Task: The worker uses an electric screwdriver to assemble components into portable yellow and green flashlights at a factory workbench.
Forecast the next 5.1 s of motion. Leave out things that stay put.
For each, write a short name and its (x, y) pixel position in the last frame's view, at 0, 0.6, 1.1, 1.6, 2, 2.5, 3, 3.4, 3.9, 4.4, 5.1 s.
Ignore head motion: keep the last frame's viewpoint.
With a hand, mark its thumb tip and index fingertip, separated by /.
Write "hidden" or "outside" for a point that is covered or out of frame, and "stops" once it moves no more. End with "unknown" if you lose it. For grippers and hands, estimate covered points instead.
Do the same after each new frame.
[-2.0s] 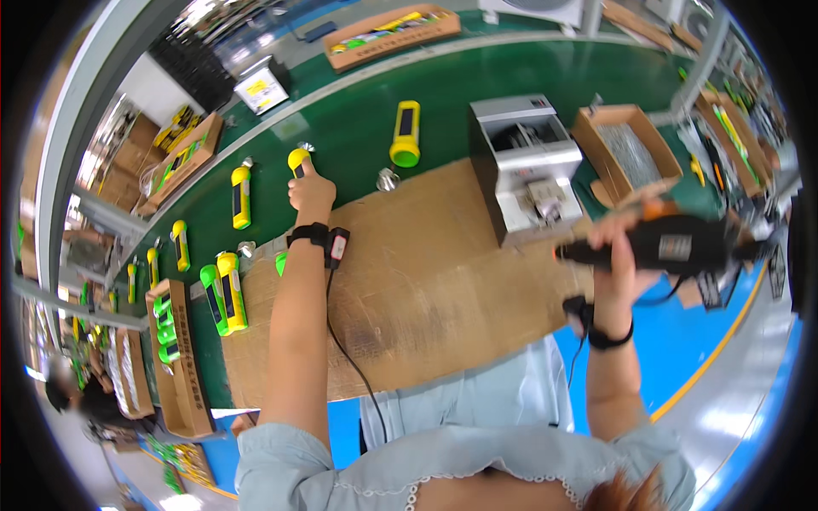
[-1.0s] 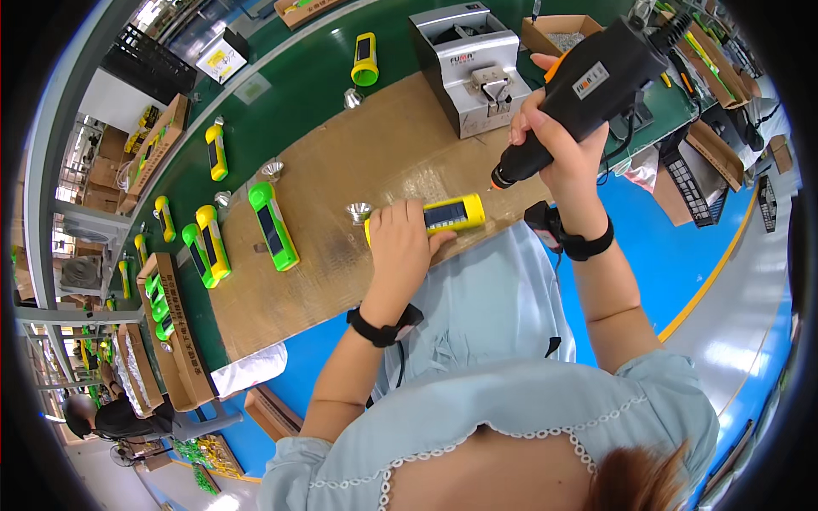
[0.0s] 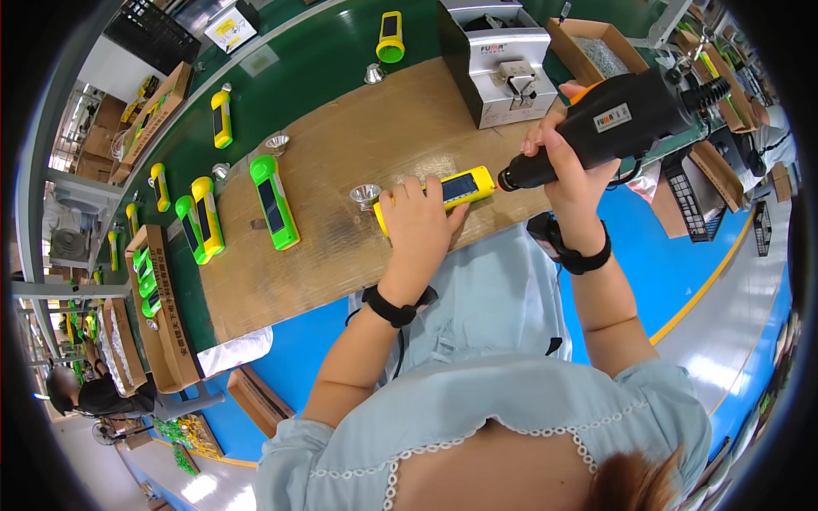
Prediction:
black electric screwdriver: (607, 124) (576, 131) (569, 125) (624, 41) (581, 13) (574, 6) (582, 76) (559, 82) (517, 77) (579, 79) (559, 21)
yellow solar flashlight: (437, 198) (446, 197) (454, 195) (435, 196) (436, 199) (437, 207) (438, 207) (438, 205) (437, 199) stops
left hand: (461, 205)/(430, 183) (483, 212)/(445, 188) (487, 205)/(451, 177) (479, 197)/(465, 175) (490, 198)/(478, 172) (489, 202)/(479, 174) (489, 200)/(479, 174) (490, 198)/(479, 173) (491, 194)/(473, 168) (489, 199)/(474, 174) (485, 192)/(472, 168)
right hand: (544, 132)/(557, 84) (525, 140)/(547, 111) (523, 138)/(539, 107) (580, 27)/(602, 5) (548, 11)/outside (538, 11)/outside (529, 97)/(540, 52) (511, 105)/(518, 61) (475, 113)/(478, 78) (532, 86)/(546, 48) (528, 20)/(541, 1)

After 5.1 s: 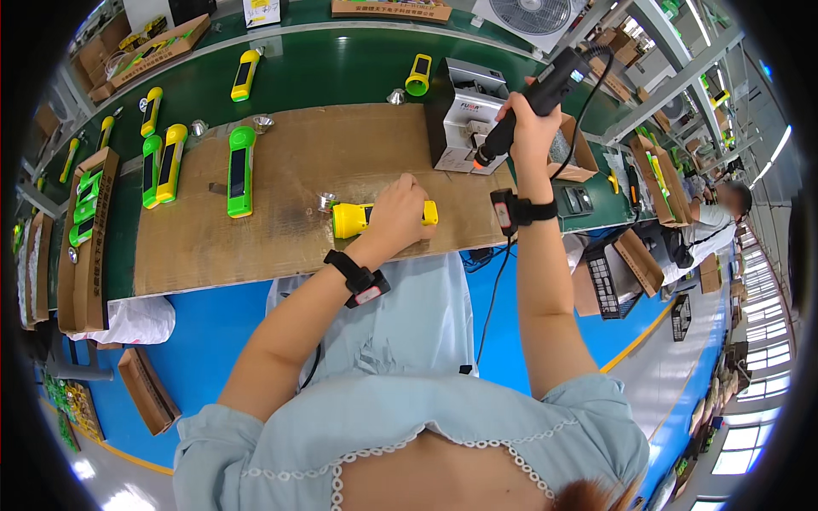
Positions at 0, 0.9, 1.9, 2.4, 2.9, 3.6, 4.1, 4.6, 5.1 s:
black electric screwdriver: (534, 102) (461, 154) (534, 149) (548, 97) (501, 136) (500, 152) (502, 161) (500, 156) (512, 144)
yellow solar flashlight: (385, 217) (364, 217) (379, 215) (409, 212) (409, 218) (400, 210) stops
left hand: (427, 225)/(422, 201) (378, 234)/(369, 204) (361, 234)/(365, 201) (388, 233)/(390, 203) (398, 236)/(396, 206) (401, 228)/(392, 197) stops
right hand: (511, 96)/(527, 84) (408, 161)/(430, 123) (496, 138)/(519, 105) (529, 85)/(550, 75) (456, 143)/(470, 104) (459, 144)/(480, 117) (468, 147)/(492, 124) (465, 144)/(488, 123) (474, 131)/(489, 113)

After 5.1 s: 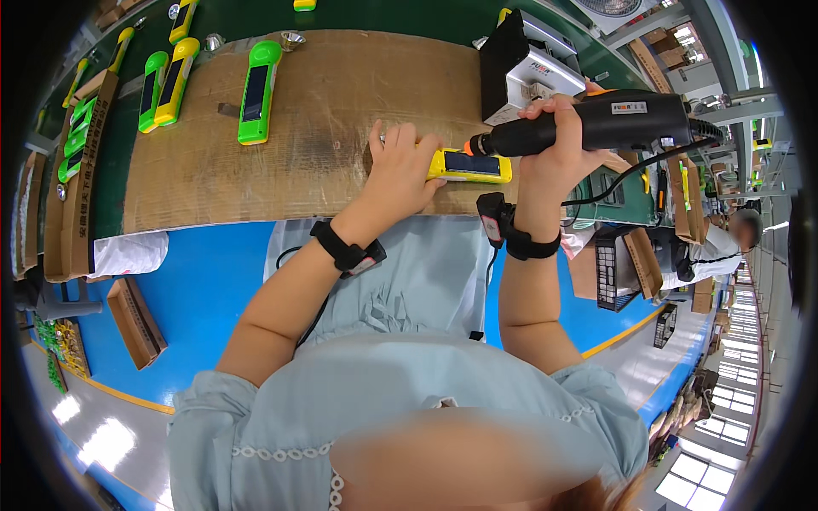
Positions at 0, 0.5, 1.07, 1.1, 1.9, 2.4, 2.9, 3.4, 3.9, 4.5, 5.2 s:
black electric screwdriver: (594, 125) (561, 106) (525, 65) (526, 64) (621, 223) (613, 208) (639, 95) (633, 123) (613, 155) (606, 158) (553, 147)
yellow solar flashlight: (449, 165) (443, 160) (439, 160) (440, 158) (442, 82) outside stops
yellow solar flashlight: (304, 5) (304, 5) (304, 5) (304, 5) (304, 5) outside (419, 38) (465, 156) (494, 151) (489, 150) (482, 124)
left hand: (440, 181)/(438, 147) (436, 179)/(436, 143) (423, 180)/(429, 142) (423, 179)/(429, 141) (387, 156)/(362, 127) (333, 17)/(325, 5) (372, 109)/(386, 97) (425, 233)/(443, 205) (464, 185)/(465, 158) stops
right hand: (558, 98)/(574, 82) (517, 90)/(537, 71) (470, 78)/(484, 52) (471, 78)/(485, 52) (578, 211)/(601, 187) (576, 187)/(602, 171) (611, 71)/(635, 69) (598, 107)/(615, 87) (571, 140)/(600, 110) (557, 142)/(581, 116) (508, 135)/(530, 119)

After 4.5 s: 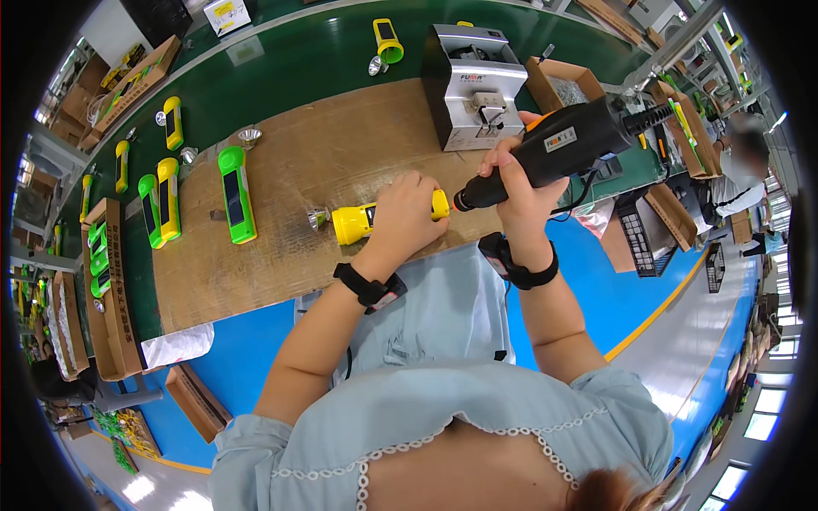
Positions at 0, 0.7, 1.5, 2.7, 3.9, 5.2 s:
black electric screwdriver: (556, 147) (505, 155) (566, 57) (505, 93) (554, 53) (507, 130)
yellow solar flashlight: (390, 216) (389, 215) (387, 211) (390, 214) (382, 212) (409, 199)
left hand: (444, 216)/(436, 194) (449, 217)/(438, 187) (441, 209)/(430, 185) (445, 208)/(434, 183) (375, 231)/(361, 201) (415, 209)/(402, 183)
right hand: (497, 154)/(517, 113) (456, 161)/(472, 136) (532, 48)/(547, 46) (459, 107)/(479, 94) (526, 42)/(544, 28) (457, 131)/(479, 90)

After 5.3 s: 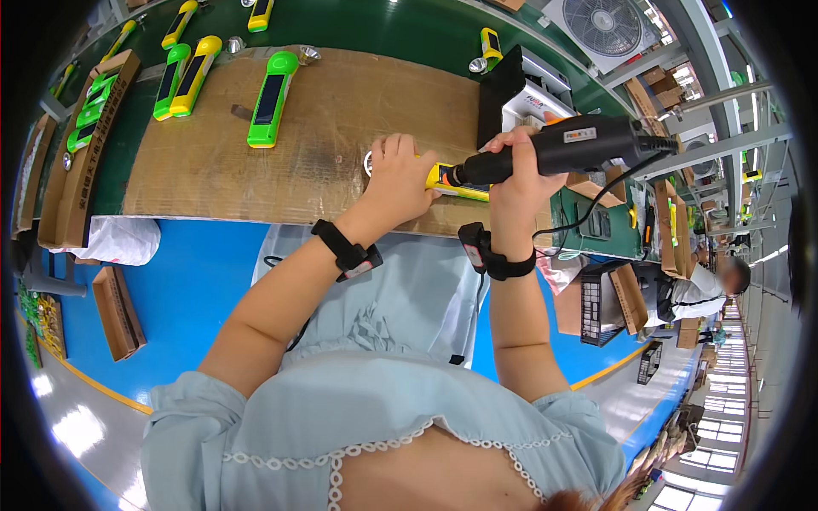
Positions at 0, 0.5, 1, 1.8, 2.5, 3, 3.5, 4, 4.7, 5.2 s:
black electric screwdriver: (559, 148) (540, 138) (593, 172) (606, 119) (573, 139) (543, 112) (646, 155) (631, 150) (650, 147) (597, 117)
yellow solar flashlight: (437, 178) (432, 175) (451, 188) (452, 186) (455, 188) (450, 180) (470, 184) (457, 30) (476, 37) (476, 37)
green solar flashlight: (271, 98) (271, 98) (271, 98) (271, 98) (271, 98) (271, 98) (271, 98) (271, 98) (284, 110) (411, 194)
left hand: (434, 192)/(435, 161) (424, 189)/(430, 158) (430, 199)/(442, 175) (431, 204)/(443, 173) (442, 205)/(446, 174) (439, 201)/(444, 170) (420, 211)/(429, 176) (437, 66)/(414, 48) (280, 122)/(282, 100) (433, 217)/(422, 181)
right hand: (520, 134)/(545, 113) (490, 129)/(514, 107) (555, 156)/(583, 126) (583, 104)/(595, 91) (532, 127)/(555, 101) (497, 115)/(510, 93) (608, 129)/(629, 109) (594, 125)/(612, 116) (621, 128)/(640, 114) (595, 98)/(611, 88)

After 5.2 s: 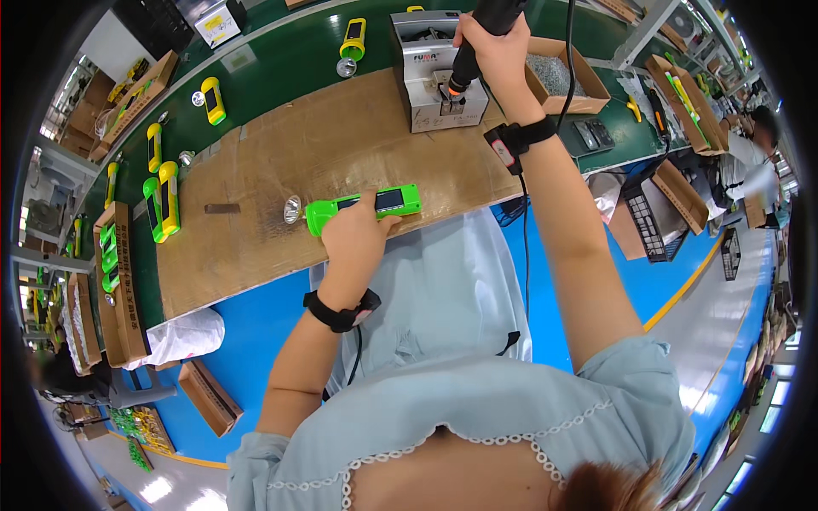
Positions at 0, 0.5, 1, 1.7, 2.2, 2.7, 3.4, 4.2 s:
black electric screwdriver: (486, 32) (555, 115) (518, 112) (523, 111) (527, 109) (507, 93) (520, 17) (509, 61)
green solar flashlight: (364, 208) (393, 187) stops
left hand: (396, 218)/(372, 191) (426, 195)/(412, 162) (427, 194)/(414, 161) (426, 205)/(420, 165) (426, 204)/(420, 165) stops
right hand: (466, 16)/outside (523, 109)/(546, 62) (495, 118)/(509, 68) (482, 115)/(503, 77) (485, 113)/(506, 75) (461, 113)/(473, 80) (480, 19)/outside (472, 75)/(479, 42)

